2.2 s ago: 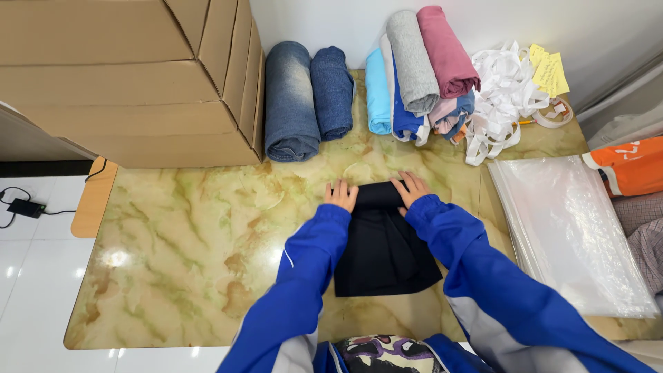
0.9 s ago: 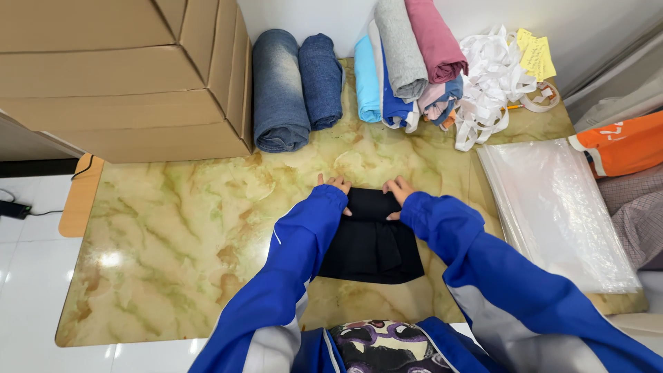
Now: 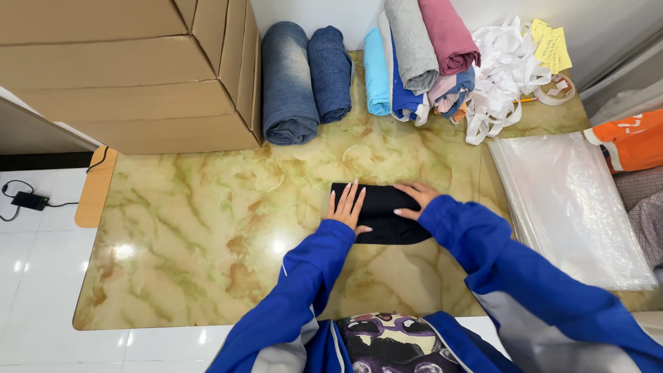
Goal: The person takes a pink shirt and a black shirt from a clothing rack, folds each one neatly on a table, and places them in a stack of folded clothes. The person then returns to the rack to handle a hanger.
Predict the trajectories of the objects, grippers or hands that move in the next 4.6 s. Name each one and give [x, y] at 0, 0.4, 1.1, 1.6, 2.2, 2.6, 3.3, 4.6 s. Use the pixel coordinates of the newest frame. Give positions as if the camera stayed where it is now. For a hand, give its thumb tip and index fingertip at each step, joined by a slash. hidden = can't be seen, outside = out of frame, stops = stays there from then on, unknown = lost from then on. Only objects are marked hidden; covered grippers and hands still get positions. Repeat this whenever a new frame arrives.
black shirt: [381, 213] [372, 210] [368, 198] [367, 194] [415, 66] [436, 13] stops
left hand: [370, 230]/[365, 189] [357, 222]/[363, 184] [360, 207]/[364, 187] [365, 210]/[353, 182] [379, 113]/[383, 109] [365, 100]/[377, 97] [352, 108]/[365, 102] [524, 343]/[540, 346]
right hand: [395, 213]/[392, 183] [393, 225]/[387, 190] [392, 223]/[389, 189] [379, 227]/[389, 191] [414, 97]/[446, 82] [436, 28]/[464, 23] [473, 62]/[503, 48] outside

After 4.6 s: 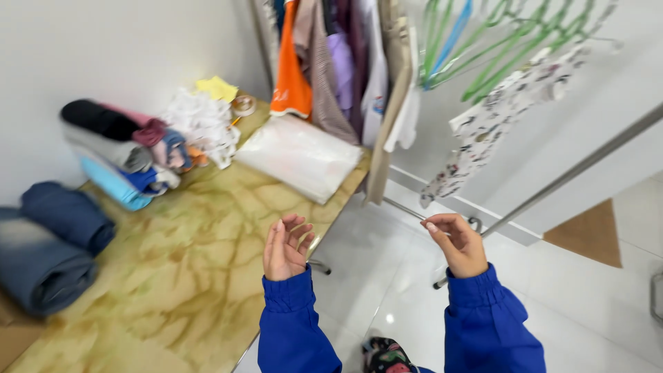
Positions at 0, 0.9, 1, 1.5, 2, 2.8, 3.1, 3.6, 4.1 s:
silver wire hanger: hidden outside outside outside outside [648, 31] outside outside outside
white printed shirt on green hanger: [497, 124] [497, 124] [497, 124] [497, 124] [497, 124] [501, 107] [520, 106] [507, 109] [538, 92]
left hand: [278, 227]/[291, 220] [423, 170]/[430, 168] [438, 161]/[445, 160] [472, 127]/[480, 129] [493, 86]/[493, 82] [477, 92]/[469, 92] [490, 108]/[479, 105] [504, 120]/[504, 110] [515, 125]/[521, 111]
right hand: [428, 227]/[429, 220] [501, 167]/[498, 155] [513, 156]/[511, 145] [511, 102]/[525, 97] [515, 75]/[518, 71] [513, 106]/[519, 104] [531, 105]/[536, 104] [559, 113]/[560, 113] [567, 110]/[566, 107]

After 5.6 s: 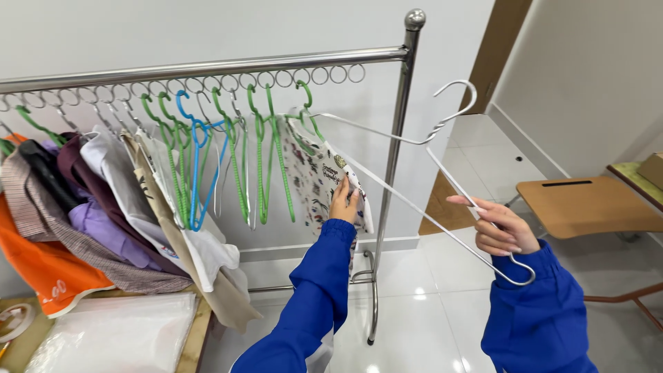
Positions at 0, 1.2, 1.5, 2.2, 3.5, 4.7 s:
silver wire hanger: [425, 171] [341, 189] [351, 196] [354, 219] [309, 118] hidden
green plastic hangers: [265, 161] [283, 150] [286, 147] [268, 150] [277, 141] [249, 171]
left hand: [358, 191]/[347, 178] [317, 166]/[308, 170] [324, 167]/[322, 170] [295, 167]/[290, 184] [294, 175]/[293, 180] outside
right hand: [478, 213]/[449, 199] [362, 197]/[349, 198] [371, 199]/[360, 202] [373, 216]/[365, 223] [311, 154]/[305, 151] [210, 256]/[196, 250]

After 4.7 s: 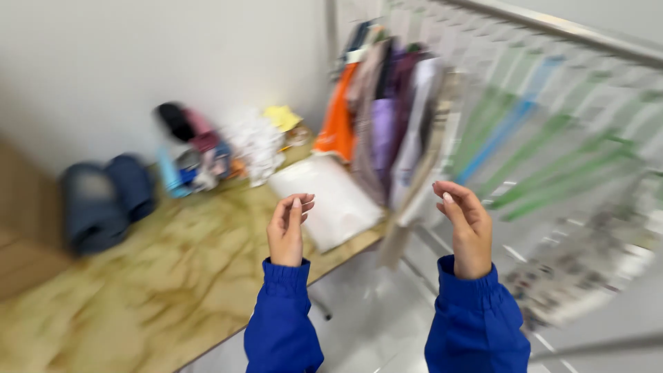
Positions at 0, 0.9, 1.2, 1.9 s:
left hand: [298, 204]/[306, 198] [150, 296]/[127, 288] [157, 286]/[138, 275] [149, 270]/[135, 260]
right hand: [446, 201]/[440, 187] [254, 245]/[261, 228] [247, 236]/[254, 219] [243, 226]/[250, 209]

